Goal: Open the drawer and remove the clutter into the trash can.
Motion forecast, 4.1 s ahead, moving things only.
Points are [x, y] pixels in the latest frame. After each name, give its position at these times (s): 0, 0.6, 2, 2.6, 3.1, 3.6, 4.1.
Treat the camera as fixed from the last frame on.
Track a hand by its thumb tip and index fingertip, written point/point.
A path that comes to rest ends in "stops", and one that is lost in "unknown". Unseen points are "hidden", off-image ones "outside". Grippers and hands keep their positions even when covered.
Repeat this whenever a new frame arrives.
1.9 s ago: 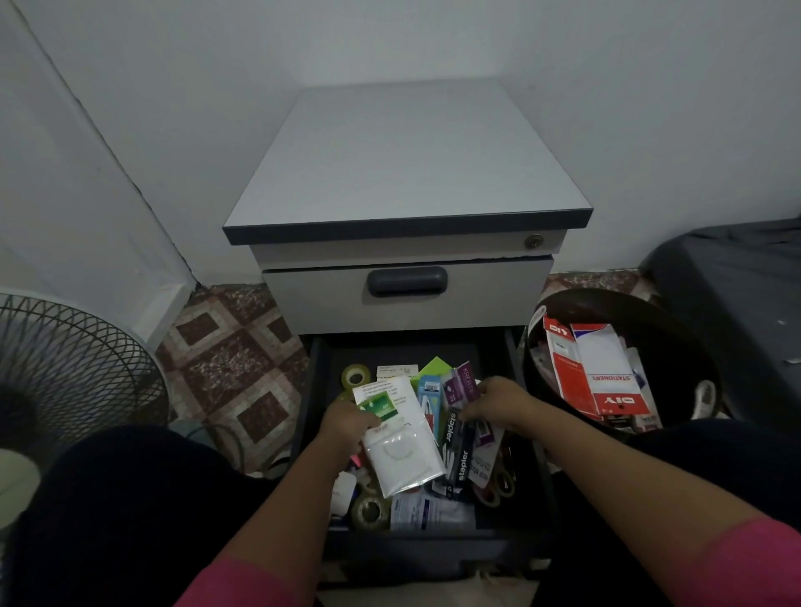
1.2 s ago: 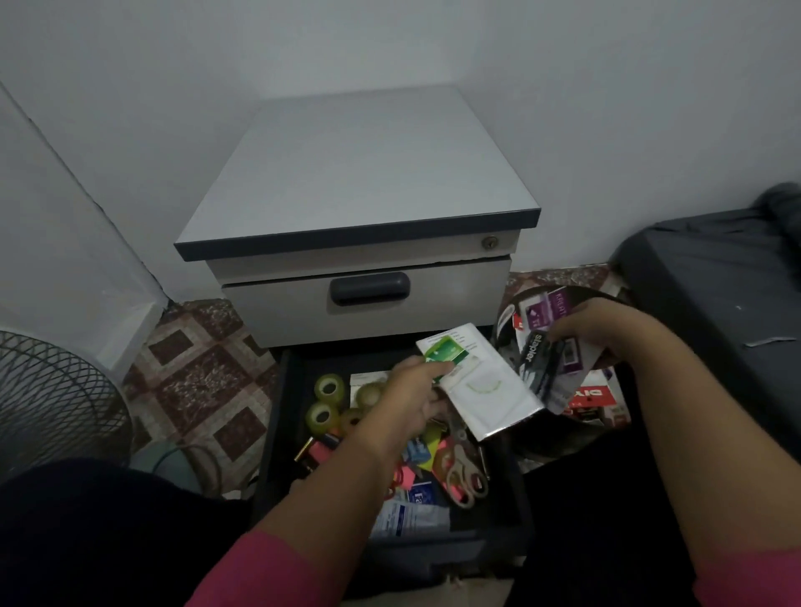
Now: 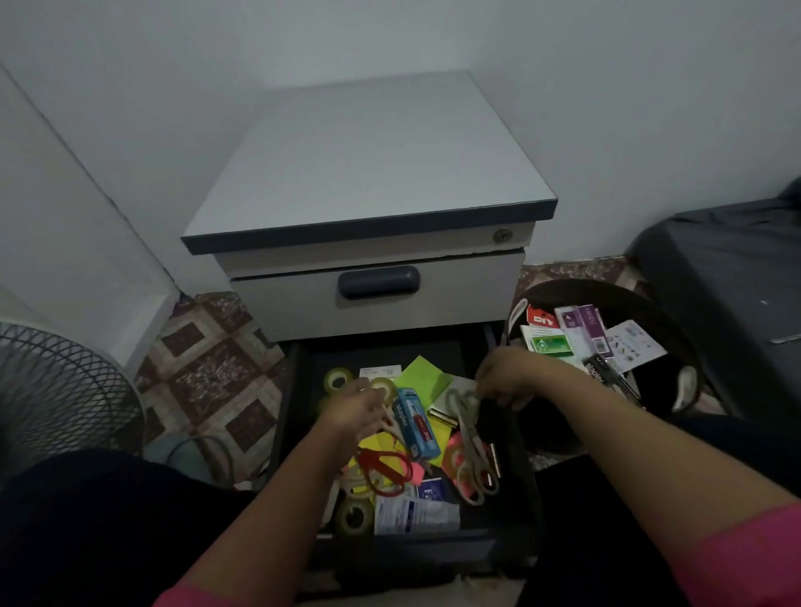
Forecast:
blue blister pack with white card: [417, 423] [417, 423] [415, 421] [419, 423] [418, 426] [428, 410] [549, 353]
clear plastic packet with blue print: [417, 513] [417, 513] [403, 511] [442, 508] [502, 438] [500, 403] [579, 355]
left hand: [382, 397]/[378, 386] [330, 460]/[327, 445] [404, 413]/[402, 417] [418, 429]/[413, 432] [415, 424]/[407, 432] [426, 406]/[426, 411] [551, 336]/[542, 343]
right hand: [477, 396]/[483, 391] [411, 516]/[408, 489] [428, 520]/[432, 491] [452, 491]/[446, 465] [514, 412]/[512, 406] [524, 383]/[521, 383] [610, 348]/[625, 352]

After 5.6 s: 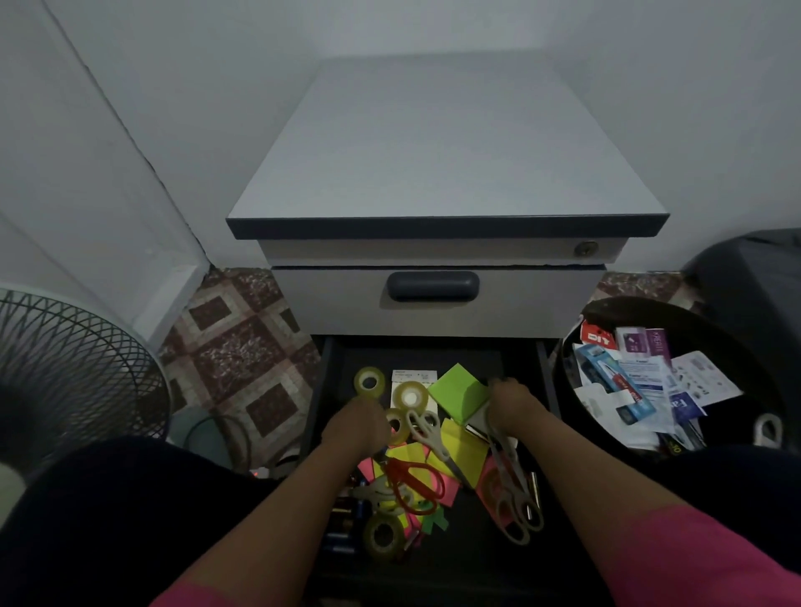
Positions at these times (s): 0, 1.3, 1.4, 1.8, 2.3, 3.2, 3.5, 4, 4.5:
stack of white-backed sticky note pads: [473, 407] [447, 395] [445, 397] [458, 385] [488, 384] [493, 462] stops
red scissors bunched with beige scissors: [407, 479] [407, 479] [407, 479] [407, 479] [407, 479] [406, 483] [388, 486] [385, 503] [394, 500]
left hand: [377, 422]/[378, 435] [401, 420]/[425, 400] [400, 422]/[425, 401] [400, 422]/[424, 407] [392, 427]/[409, 406] [371, 473]/[396, 458] [361, 452]/[364, 447] [353, 482]/[360, 468] [351, 478]/[356, 473]
right hand: [494, 403]/[497, 388] [456, 384]/[464, 373] [450, 385]/[457, 386] [463, 363]/[469, 363] [498, 365]/[498, 363] [512, 427]/[512, 419] [512, 426]/[511, 416] [506, 436]/[499, 418] [506, 443]/[498, 422]

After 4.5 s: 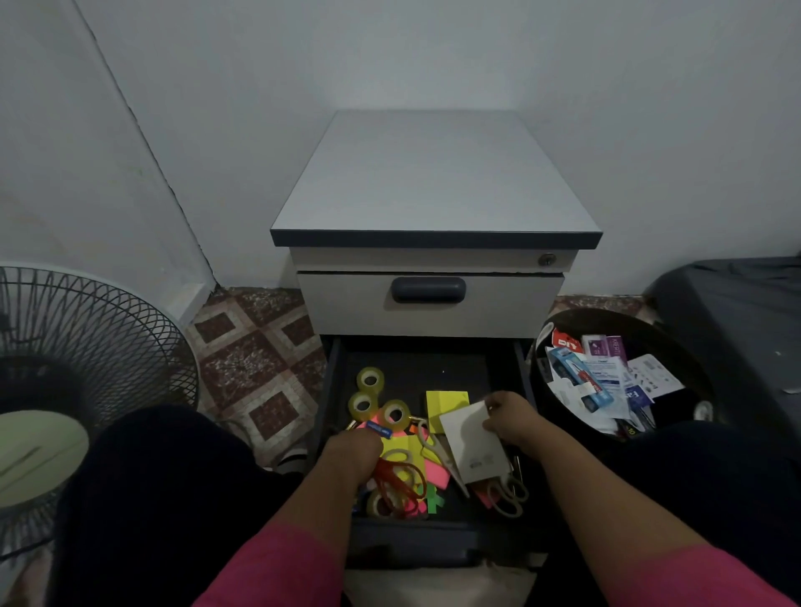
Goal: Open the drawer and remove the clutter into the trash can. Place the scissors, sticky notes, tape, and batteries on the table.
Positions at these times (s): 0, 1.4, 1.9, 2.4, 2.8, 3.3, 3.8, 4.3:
stack of white-backed sticky note pads: [474, 442] [465, 321] [480, 200] [471, 191] [469, 172] [460, 151] [463, 139] [464, 146]
red scissors bunched with beige scissors: [393, 479] [406, 278] [415, 158] [410, 163] [411, 161] [403, 141] [409, 139] [411, 138]
left hand: [357, 456]/[360, 455] [405, 307]/[410, 310] [410, 190]/[410, 193] [389, 180]/[383, 154] [406, 177]/[410, 177] [403, 150]/[407, 156] [409, 149]/[410, 158] [413, 151]/[418, 154]
right hand: [489, 424]/[483, 409] [490, 305]/[481, 286] [507, 176]/[514, 173] [470, 210]/[461, 184] [459, 192]/[456, 169] [451, 170]/[448, 148] [462, 144]/[457, 151] [468, 159]/[458, 152]

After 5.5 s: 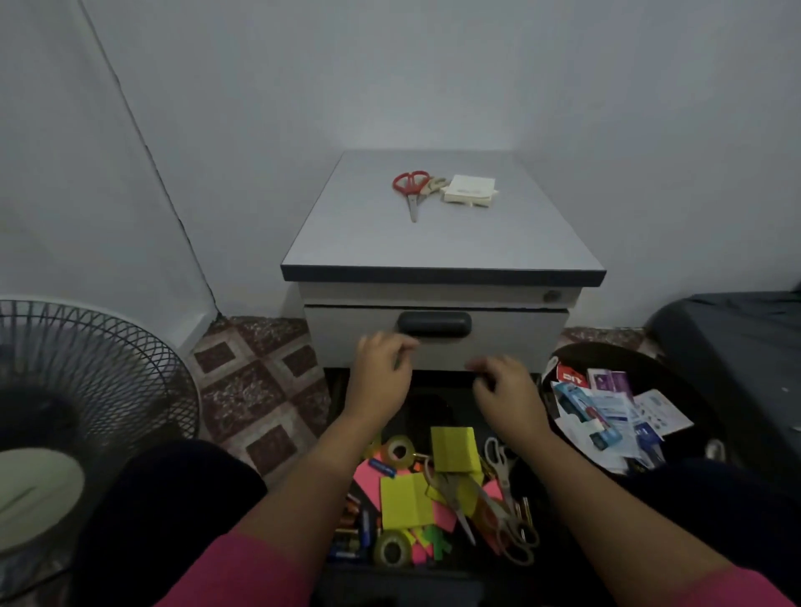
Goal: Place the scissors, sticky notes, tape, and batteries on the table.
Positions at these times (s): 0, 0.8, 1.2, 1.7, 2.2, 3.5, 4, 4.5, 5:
bunch of two beige scissors: [503, 526] [451, 487] [444, 496] [448, 475] [446, 458] [435, 457] [426, 455] [411, 407] [407, 164]
yellow sticky note pads: [456, 452] [456, 452] [456, 452] [456, 452] [460, 452] [452, 456] [448, 456] [450, 399] [490, 204]
left hand: [402, 353]/[416, 345] [387, 481]/[389, 488] [420, 497]/[406, 498] [430, 507]/[424, 513] [452, 487]/[441, 493] [450, 506]/[451, 506] [440, 507]/[445, 512] [416, 447]/[423, 465] [398, 226]/[401, 248]
right hand: [479, 378]/[467, 366] [468, 507]/[465, 499] [496, 464]/[496, 458] [497, 478]/[505, 454] [475, 462]/[487, 472] [465, 472]/[473, 475] [457, 468]/[464, 471] [472, 407]/[469, 400] [510, 219]/[512, 208]

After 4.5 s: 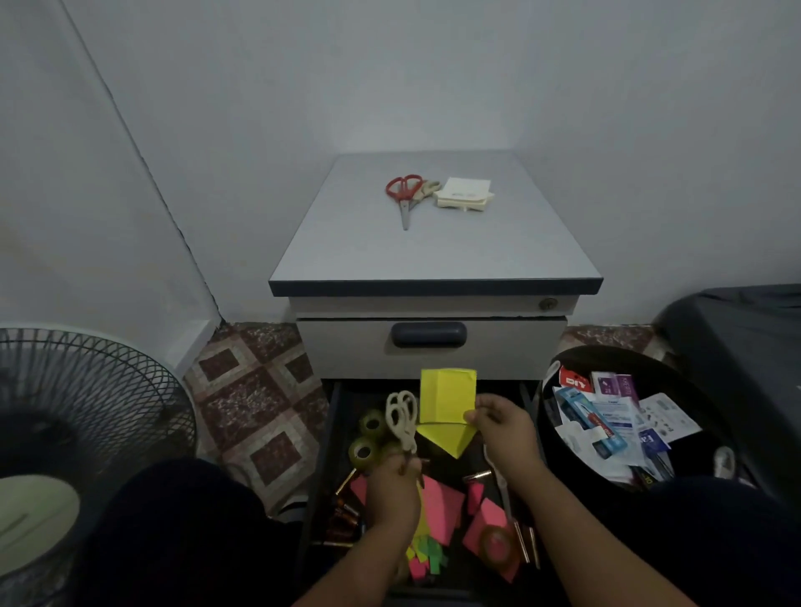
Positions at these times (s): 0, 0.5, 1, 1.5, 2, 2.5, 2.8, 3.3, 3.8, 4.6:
bunch of two beige scissors: [403, 423] [385, 192] [385, 162] [370, 171] [376, 168] [388, 185] [387, 186] [388, 186] [387, 186] [377, 193]
yellow sticky note pads: [448, 408] [481, 208] [473, 165] [465, 188] [462, 182] [458, 193] [457, 188] [460, 184] [459, 183] [465, 187]
left hand: [413, 459]/[419, 478] [384, 238]/[388, 261] [377, 193]/[382, 206] [367, 189]/[374, 193] [367, 188]/[376, 199] [378, 195]/[384, 210] [380, 197]/[384, 210] [383, 198]/[387, 203] [375, 190]/[379, 195] [395, 317]/[403, 309]
right hand: [469, 417]/[465, 411] [500, 227]/[502, 216] [489, 170]/[492, 164] [486, 188]/[481, 191] [481, 181]/[481, 182] [471, 180]/[480, 183] [446, 202]/[472, 166] [468, 199]/[478, 162] [461, 194]/[478, 160] [457, 313]/[451, 300]

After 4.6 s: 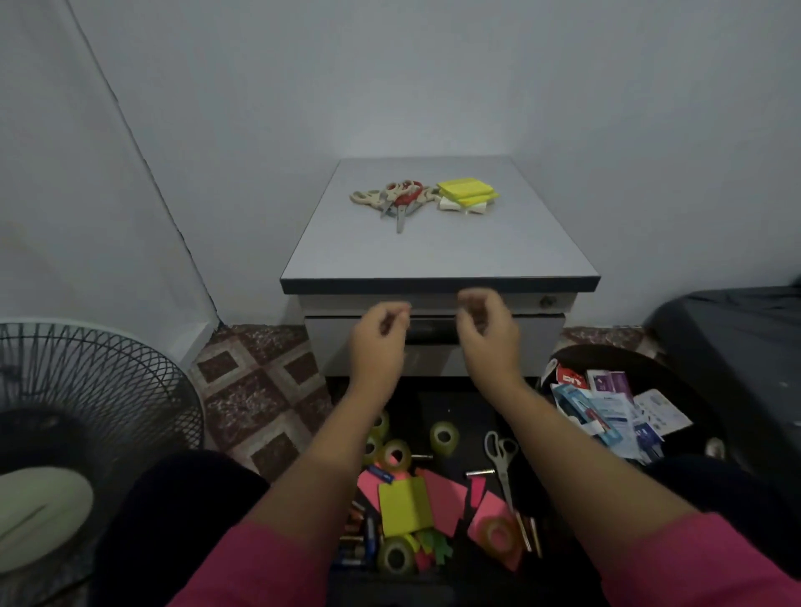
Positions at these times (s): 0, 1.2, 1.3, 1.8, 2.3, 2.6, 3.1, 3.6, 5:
cream-handled scissors: [502, 461] [456, 459] [449, 464] [446, 466] [440, 461] [439, 453] [453, 321] [438, 184] [405, 188]
two yellowish clear tape rolls: [384, 453] [384, 453] [384, 453] [383, 451] [385, 455] [386, 454] [365, 309] [369, 225] [367, 232]
left hand: [403, 314]/[411, 307] [367, 481]/[366, 487] [365, 481]/[364, 488] [379, 469]/[392, 450] [398, 476]/[398, 460] [405, 464]/[397, 459] [397, 328]/[381, 318] [395, 236]/[382, 226] [390, 231]/[377, 229]
right hand: [462, 311]/[457, 298] [473, 501]/[474, 508] [468, 512]/[469, 516] [469, 503]/[466, 507] [470, 499]/[466, 507] [469, 490]/[462, 493] [455, 371]/[452, 377] [433, 215]/[429, 227] [381, 212]/[374, 209]

